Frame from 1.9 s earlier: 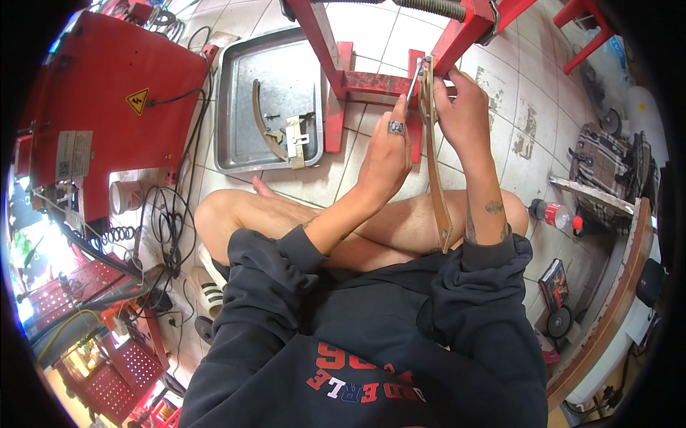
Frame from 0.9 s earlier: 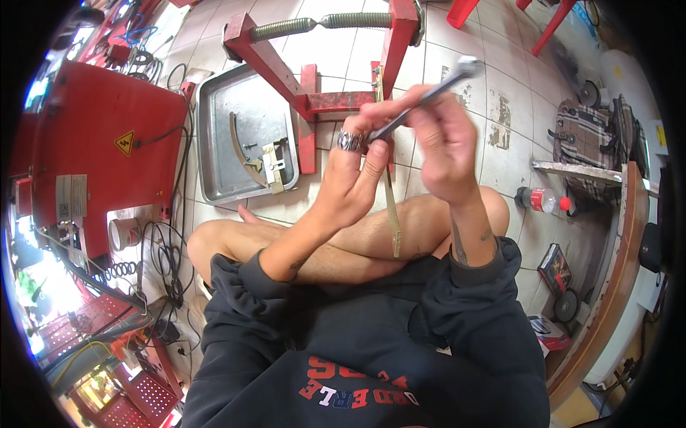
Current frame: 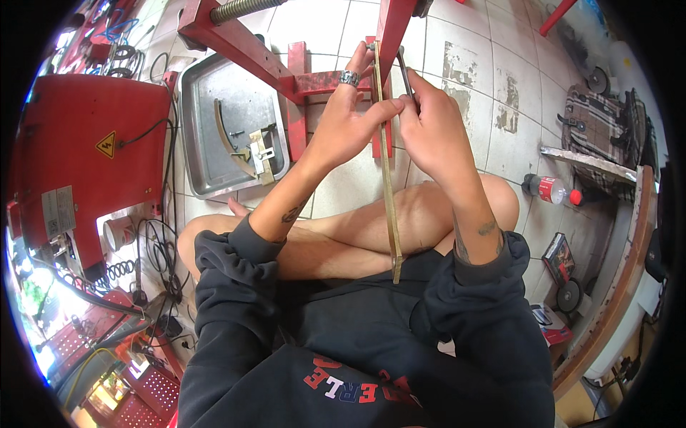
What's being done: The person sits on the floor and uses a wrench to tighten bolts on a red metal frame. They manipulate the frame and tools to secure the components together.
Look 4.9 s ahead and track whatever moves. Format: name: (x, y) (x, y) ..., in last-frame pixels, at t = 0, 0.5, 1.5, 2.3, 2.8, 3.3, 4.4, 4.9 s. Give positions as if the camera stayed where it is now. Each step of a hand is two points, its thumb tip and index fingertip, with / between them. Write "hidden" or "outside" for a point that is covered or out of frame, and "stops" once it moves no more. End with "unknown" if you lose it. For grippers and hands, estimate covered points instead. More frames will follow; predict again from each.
steel combination wrench: (407, 83) (403, 80) (383, 104) hidden hidden hidden hidden (421, 18)
curved brass gauge arm: (386, 177) (384, 179) (360, 161) (350, 159) (353, 160) (359, 150) (361, 145) (372, 139)
left hand: (390, 103)/(360, 43) (395, 105)/(375, 47) (374, 65)/(371, 49) (372, 67)/(365, 47) (367, 65)/(365, 45) (371, 66)/(374, 52) (393, 46)/(364, 45) (385, 43)/(365, 60)
right hand: (407, 97)/(403, 89) (405, 106)/(406, 73) (376, 120)/(389, 57) (382, 122)/(384, 57) (389, 99)/(389, 52) (379, 98)/(391, 48) (386, 107)/(395, 77) (435, 5)/(422, 31)

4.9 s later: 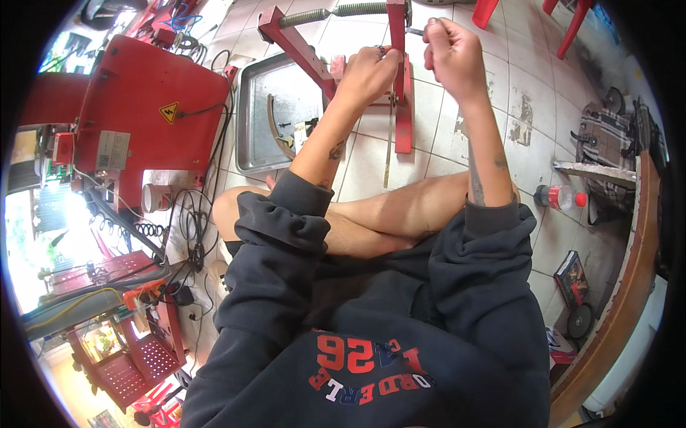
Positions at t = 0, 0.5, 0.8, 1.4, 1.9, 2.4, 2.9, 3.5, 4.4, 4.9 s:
steel combination wrench: (421, 33) (424, 74) (412, 57) (400, 48) (394, 42) hidden hidden hidden (408, 75) (412, 88)
curved brass gauge arm: (390, 128) (384, 131) (372, 134) (373, 134) (369, 141) (369, 142) (368, 143) (367, 151) (379, 133) (393, 124)
left hand: (401, 54)/(389, 69) (391, 77)/(384, 53) (389, 76)/(388, 67) (417, 62)/(395, 65) (407, 60)/(387, 60) (406, 60)/(382, 62) (407, 60)/(386, 62) (407, 58)/(386, 61) (408, 55)/(392, 58) (410, 57)/(393, 62)
right hand: (428, 22)/(424, 43) (420, 82)/(410, 81) (416, 56)/(401, 64) (397, 41)/(386, 43) (388, 31)/(384, 32) (411, 10)/(399, 10) (416, 9)/(404, 18) (414, 5)/(395, 8) (408, 81)/(407, 76) (410, 96)/(410, 79)

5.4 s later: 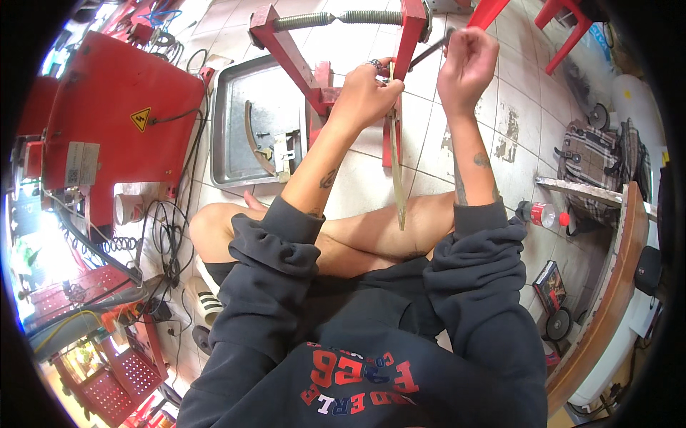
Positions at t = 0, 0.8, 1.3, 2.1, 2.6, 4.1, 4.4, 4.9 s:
steel combination wrench: (431, 50) (411, 66) (404, 75) (343, 184) (343, 185) stops
left hand: (397, 82)/(391, 65) (395, 86)/(386, 61) (396, 79)/(389, 70) (341, 168)/(336, 169) (342, 166)/(338, 163) stops
right hand: (449, 33)/(453, 30) (428, 53)/(417, 53) (421, 50)/(416, 43) outside/(420, 14) (449, 33)/outside (486, 36)/(455, 16) (492, 34)/(461, 16) (505, 43)/(468, 13)

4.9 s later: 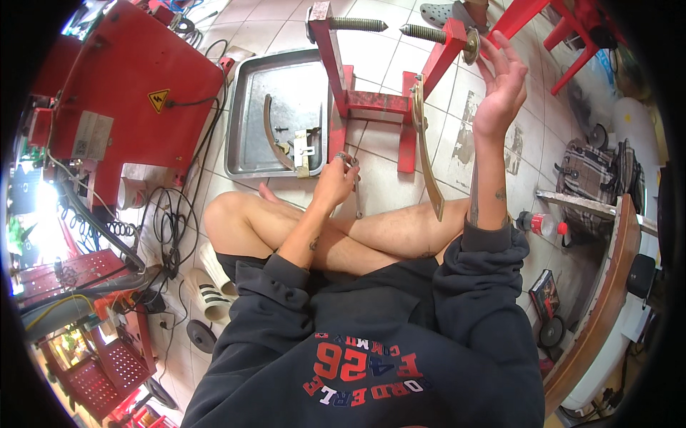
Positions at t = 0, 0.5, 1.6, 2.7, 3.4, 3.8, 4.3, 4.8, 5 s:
steel combination wrench: (356, 190) (356, 191) (357, 191) (357, 189) outside (277, 30) (272, 35) (279, 101) (281, 117)
pointed threaded spindle with brass knob: (437, 36) (438, 37) (440, 41) (445, 40) (446, 42) stops
left hand: (357, 168)/(351, 163) (356, 169)/(350, 164) (356, 168)/(349, 162) (355, 169)/(348, 163) (324, 14)/(318, 16) (300, 12)/(309, 47) (306, 15)/(316, 49) (300, 13)/(318, 18) (303, 2)/(314, 33)
right hand: (527, 70)/(496, 39) (506, 70)/(472, 61) (518, 77)/(485, 54) (532, 81)/(498, 48) (527, 72)/(490, 55) (484, 50)/(478, 41) (484, 52)/(478, 42) (483, 57)/(479, 46) (484, 61)/(483, 46)

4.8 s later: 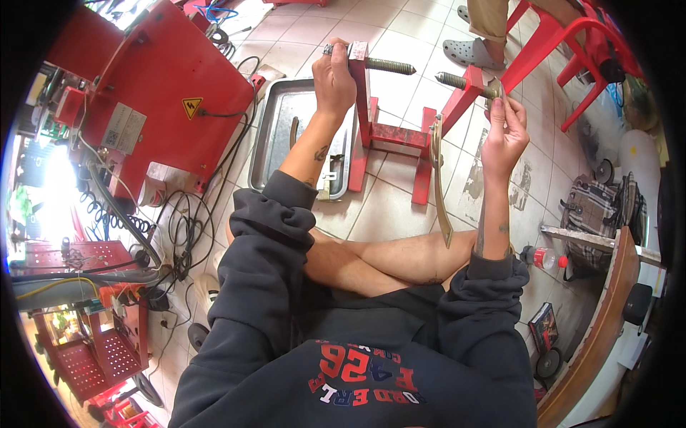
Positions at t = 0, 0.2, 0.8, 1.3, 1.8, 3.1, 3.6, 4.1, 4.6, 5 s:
steel combination wrench: (315, 130) (314, 143) (311, 169) stops
left hand: (338, 46)/(353, 52) (341, 36)/(348, 65) (326, 148)/(323, 148) (315, 201)/(322, 196) (349, 81)/(348, 60) (347, 68)/(351, 56) (339, 53)/(345, 62) (332, 70)/(329, 56) (328, 59)/(330, 52) (328, 58)/(324, 39)
right hand: (497, 99)/(495, 89) (498, 103)/(498, 89) (501, 106)/(504, 93) (499, 105)/(501, 91) (505, 104)/(500, 91) (510, 120)/(505, 103) (503, 124)/(500, 111) (542, 126)/(526, 97) (517, 120)/(507, 100) (518, 130)/(510, 108)

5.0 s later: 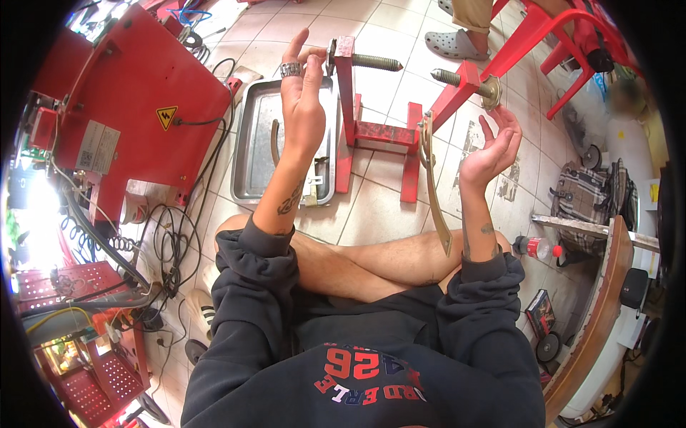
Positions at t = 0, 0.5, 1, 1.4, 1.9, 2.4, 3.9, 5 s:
pointed threaded spindle with dark knob: (366, 61) (365, 60) (361, 59) (360, 60) (359, 59) (358, 59) (354, 58) (350, 59)
left hand: (309, 57)/(303, 36) (311, 56)/(330, 74) (307, 53)/(326, 54) (290, 53)/(320, 57) (288, 48)/(323, 60) (298, 52)/(320, 60) (273, 54)/(289, 32) (277, 56)/(298, 43)
right hand: (512, 126)/(502, 101) (524, 126)/(504, 102) (526, 122)/(516, 93) (518, 118)/(509, 92) (523, 113)/(514, 88) (525, 115)/(510, 91) (542, 128)/(522, 95) (534, 109)/(519, 82)

